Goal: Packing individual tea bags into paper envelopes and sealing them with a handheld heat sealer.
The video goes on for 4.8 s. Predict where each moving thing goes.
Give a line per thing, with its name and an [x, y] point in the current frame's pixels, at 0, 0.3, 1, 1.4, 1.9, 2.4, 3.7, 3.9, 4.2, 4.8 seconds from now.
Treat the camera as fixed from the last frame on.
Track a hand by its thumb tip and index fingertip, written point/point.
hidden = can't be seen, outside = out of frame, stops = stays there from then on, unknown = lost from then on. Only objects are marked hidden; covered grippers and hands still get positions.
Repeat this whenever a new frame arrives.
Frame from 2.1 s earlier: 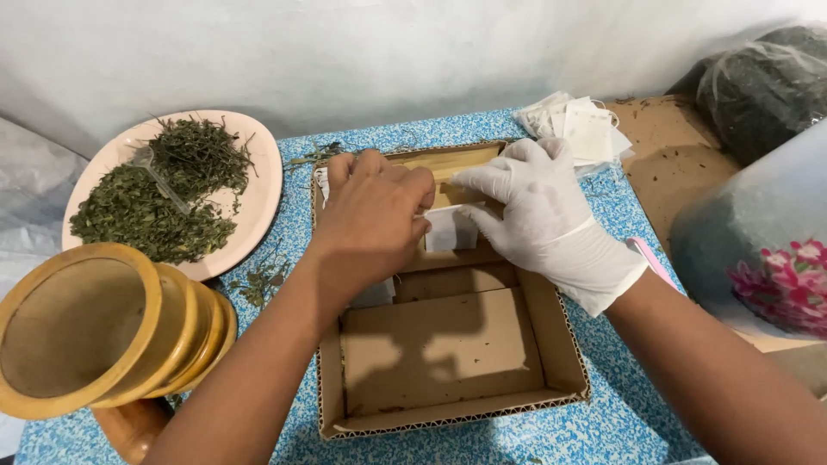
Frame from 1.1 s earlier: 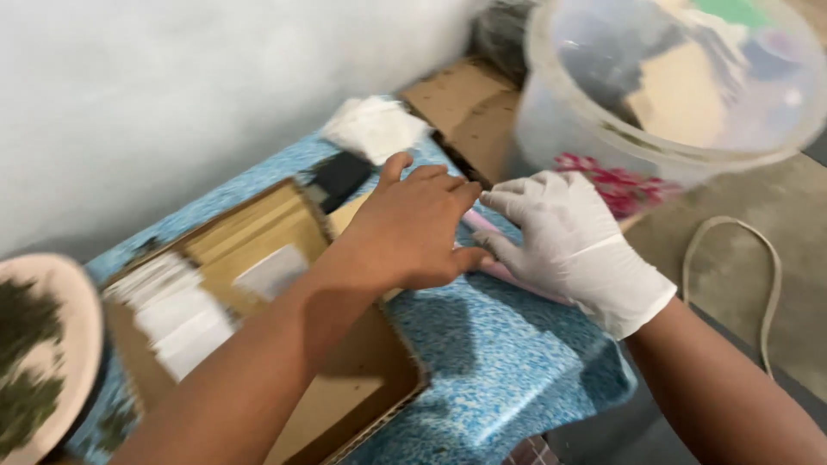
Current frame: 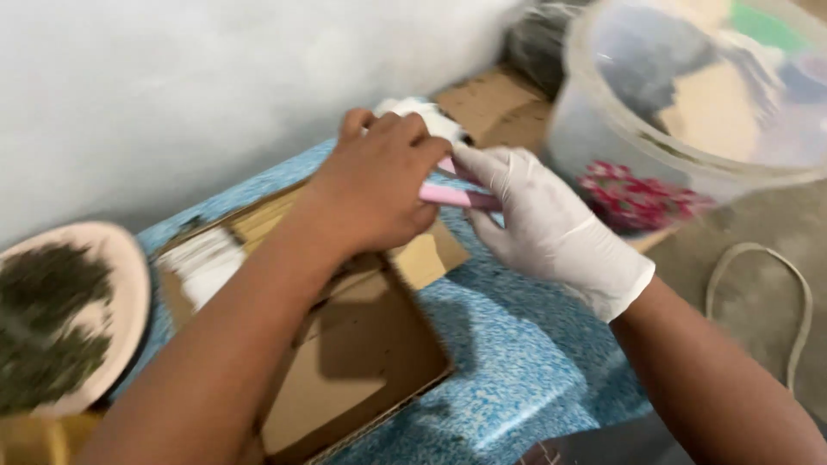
pink handheld heat sealer: [476, 191] [345, 191] [302, 210] [309, 214] [310, 220] [308, 225] [312, 228] stops
white filled tea bag: [312, 256] [312, 256] [305, 264] [276, 255] [277, 259] [290, 261] stops
left hand: [433, 204]/[439, 160] [302, 260]/[244, 212] [280, 261]/[277, 243] [236, 246]/[239, 239] [243, 249]/[242, 244] [272, 259]/[269, 242] [272, 261]/[271, 249] [272, 260]/[271, 247] [273, 258]/[271, 253] [294, 273]/[262, 225]
right hand: [469, 218]/[440, 153] [335, 225]/[300, 148] [302, 235]/[279, 184] [314, 237]/[289, 183] [322, 238]/[300, 197] [317, 244]/[293, 197] [316, 250]/[293, 205] stops

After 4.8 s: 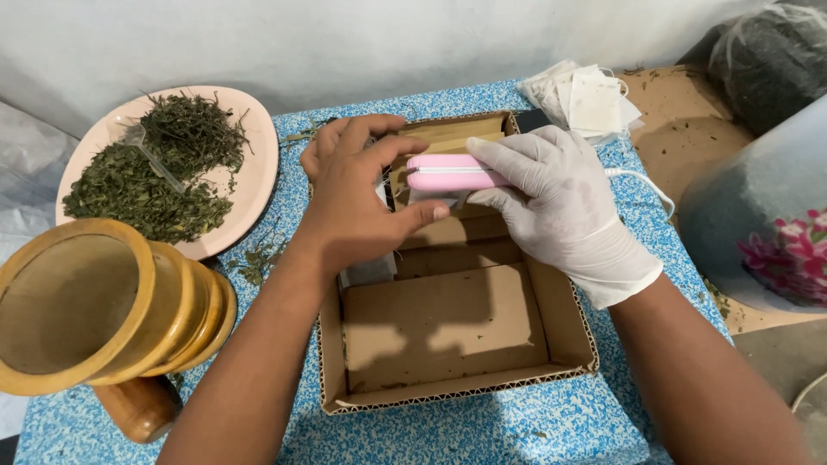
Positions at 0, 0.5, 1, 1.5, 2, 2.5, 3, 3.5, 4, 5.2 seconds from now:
pink handheld heat sealer: [483, 173] [476, 180] [477, 173] [483, 178] [482, 187] [478, 194] [483, 184] [478, 187] [473, 189] [471, 196]
white filled tea bag: [439, 198] [444, 209] [445, 201] [433, 205] [435, 221] [449, 224] [449, 213] [447, 213] [447, 219] [445, 228]
left hand: [451, 211]/[428, 149] [439, 196]/[422, 171] [443, 193]/[426, 163] [451, 246]/[418, 129] [465, 242]/[440, 148] [455, 222]/[436, 189] [447, 213]/[435, 190] [446, 211]/[434, 186] [451, 216]/[435, 190] [449, 226]/[433, 200]
right hand: [474, 192]/[473, 144] [465, 202]/[476, 147] [464, 195]/[479, 147] [468, 194]/[487, 156] [469, 199]/[488, 170] [460, 216]/[484, 176] [487, 175]/[493, 151] [491, 201]/[460, 159] [456, 209]/[470, 175] [454, 215]/[474, 186]

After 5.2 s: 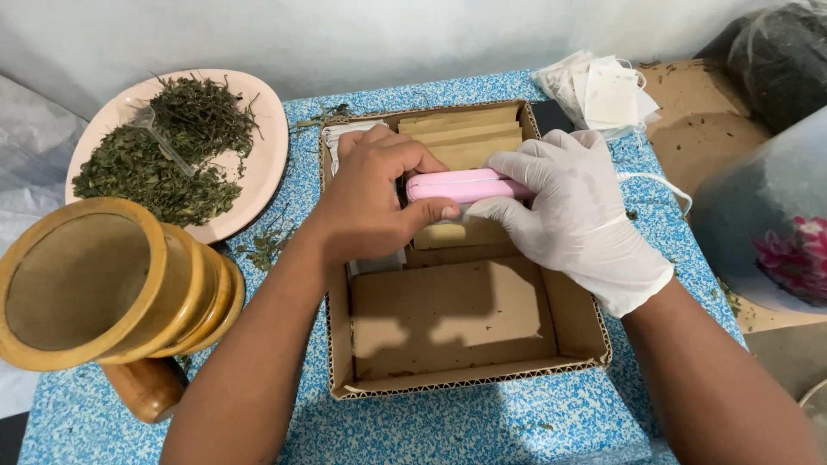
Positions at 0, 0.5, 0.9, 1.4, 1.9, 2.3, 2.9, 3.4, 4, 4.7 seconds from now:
left hand: [464, 215]/[447, 189] [462, 216]/[445, 190] [463, 217]/[445, 189] [435, 213]/[450, 161] [437, 210]/[447, 168] [457, 218]/[452, 182] [464, 200]/[449, 171] [465, 200]/[451, 173] [466, 203]/[451, 172] [462, 201]/[446, 168]
right hand: [468, 204]/[488, 175] [469, 203]/[493, 180] [472, 203]/[489, 176] [470, 204]/[489, 171] [469, 205]/[486, 165] [469, 204]/[490, 173] [473, 196]/[481, 154] stops

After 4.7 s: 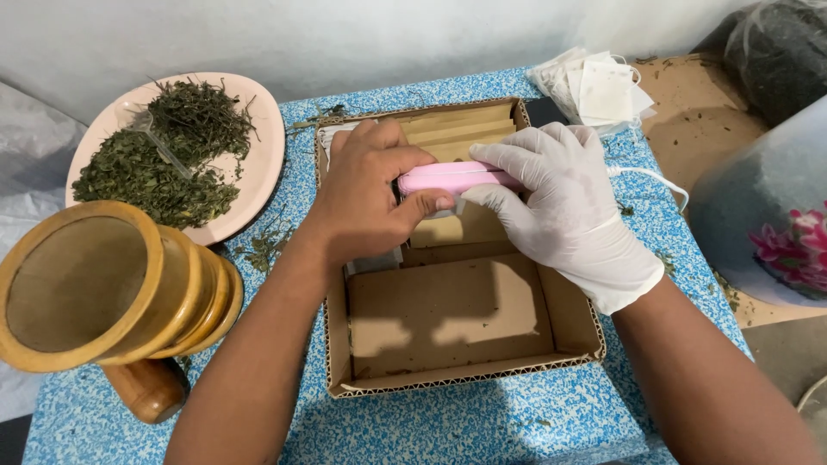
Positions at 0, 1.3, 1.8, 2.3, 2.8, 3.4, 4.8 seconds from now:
left hand: [454, 200]/[439, 167] [452, 201]/[442, 178] [454, 201]/[443, 180] [454, 202]/[445, 178] [454, 202]/[444, 181] [454, 202]/[443, 186] [450, 199]/[438, 176]

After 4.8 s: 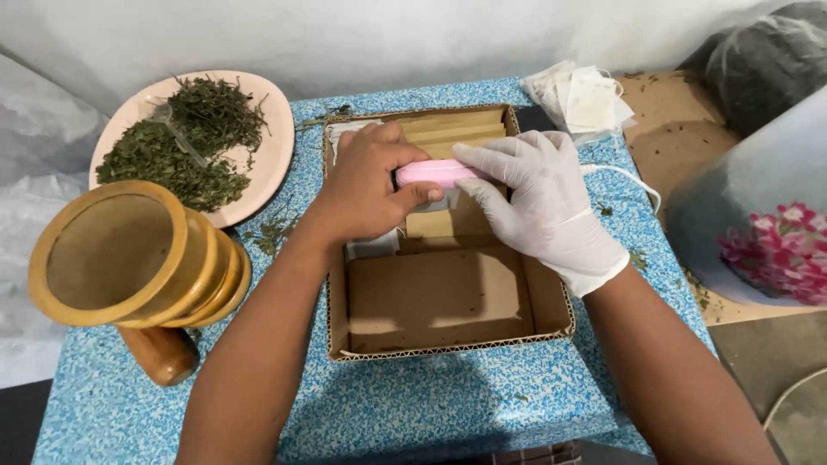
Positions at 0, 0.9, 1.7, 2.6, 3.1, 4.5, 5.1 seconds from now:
pink handheld heat sealer: [460, 173] [464, 173] [461, 177] [461, 180] [508, 162] [665, 228] [704, 297]
white filled tea bag: [439, 203] [441, 203] [439, 207] [439, 210] [452, 215] stops
left hand: [444, 192]/[434, 172] [444, 194]/[434, 175] [445, 197]/[433, 182] [444, 198]/[433, 190] [461, 187]/[467, 116] [577, 273]/[590, 179] [577, 258]/[578, 167]
right hand: [465, 179]/[457, 153] [458, 185]/[460, 150] [460, 186]/[462, 155] [460, 188]/[462, 158] [501, 186]/[509, 130] [600, 259]/[622, 222] [582, 246]/[609, 232]

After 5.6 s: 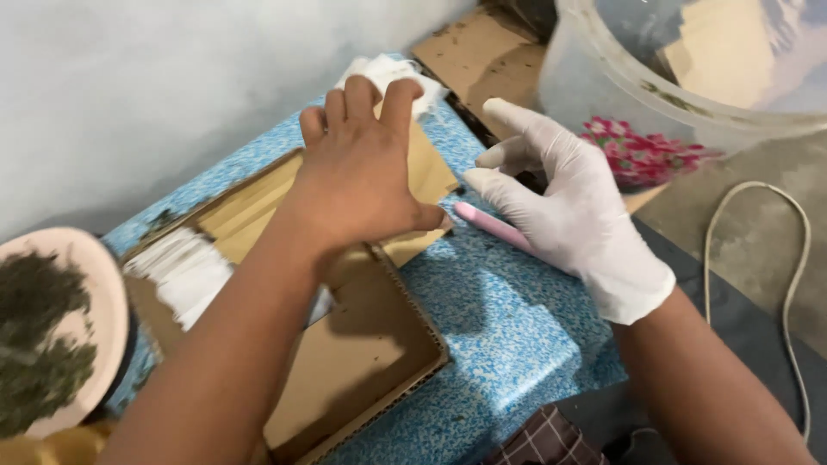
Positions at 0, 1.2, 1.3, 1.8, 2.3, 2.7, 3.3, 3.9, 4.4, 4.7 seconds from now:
brown paper envelope: [420, 178] [178, 255] [182, 252] [239, 298] [230, 296] [255, 277] [235, 282] [222, 263] [223, 270] [233, 272]
left hand: [447, 221]/[414, 105] [167, 271]/[123, 229] [167, 262]/[128, 234] [221, 304]/[197, 250] [268, 325]/[168, 220] [301, 328]/[227, 220] [247, 329]/[223, 230] [275, 294]/[223, 225] [267, 296]/[228, 250] [266, 296]/[218, 257]
right hand: [474, 181]/[490, 104] [246, 277]/[225, 213] [247, 276]/[217, 217] [253, 279]/[231, 206] [262, 276]/[250, 230] [262, 266]/[262, 227] [248, 265]/[227, 212] [236, 254]/[215, 199] [230, 264]/[214, 206] [230, 264]/[219, 214]

